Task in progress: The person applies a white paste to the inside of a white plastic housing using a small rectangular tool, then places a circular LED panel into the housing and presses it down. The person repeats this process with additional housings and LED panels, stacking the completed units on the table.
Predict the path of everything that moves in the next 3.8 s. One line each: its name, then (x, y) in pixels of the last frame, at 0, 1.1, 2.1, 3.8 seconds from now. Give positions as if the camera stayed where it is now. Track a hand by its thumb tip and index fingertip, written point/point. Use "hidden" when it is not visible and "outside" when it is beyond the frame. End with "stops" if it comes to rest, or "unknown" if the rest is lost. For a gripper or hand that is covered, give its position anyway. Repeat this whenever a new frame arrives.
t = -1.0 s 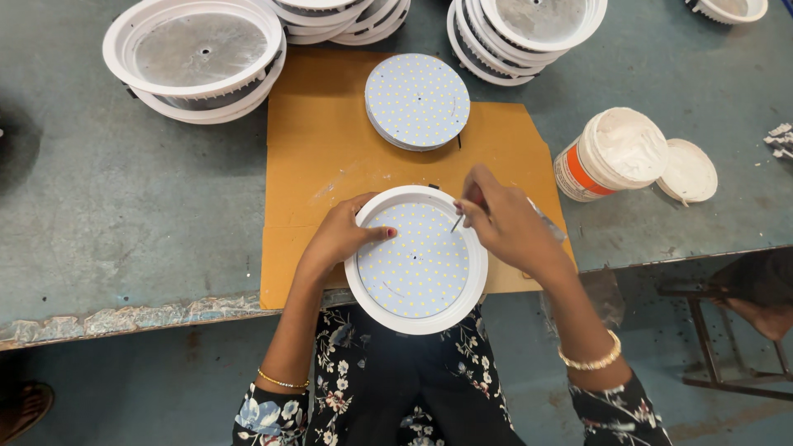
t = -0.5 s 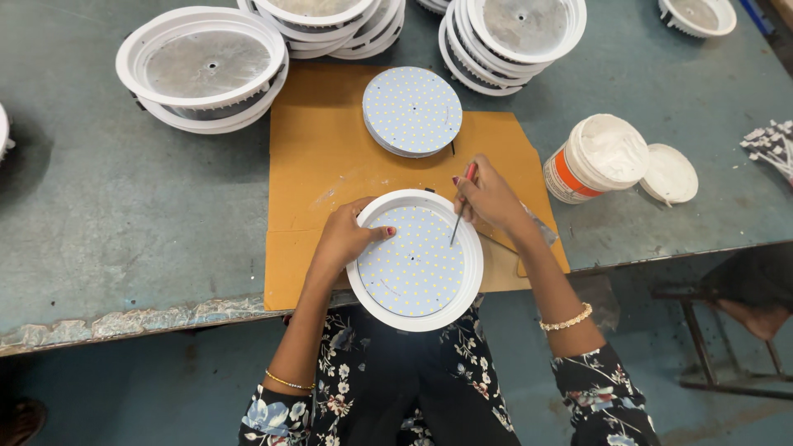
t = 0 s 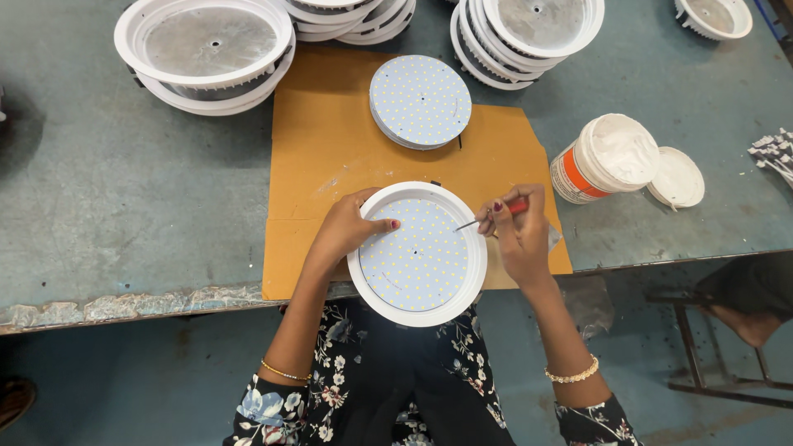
red-handled screwdriver: (498, 213) (483, 193) (499, 206) hidden
right hand: (499, 202)/(506, 200) (479, 172)/(487, 173) (499, 191)/(508, 191) (653, 367)/(667, 372)

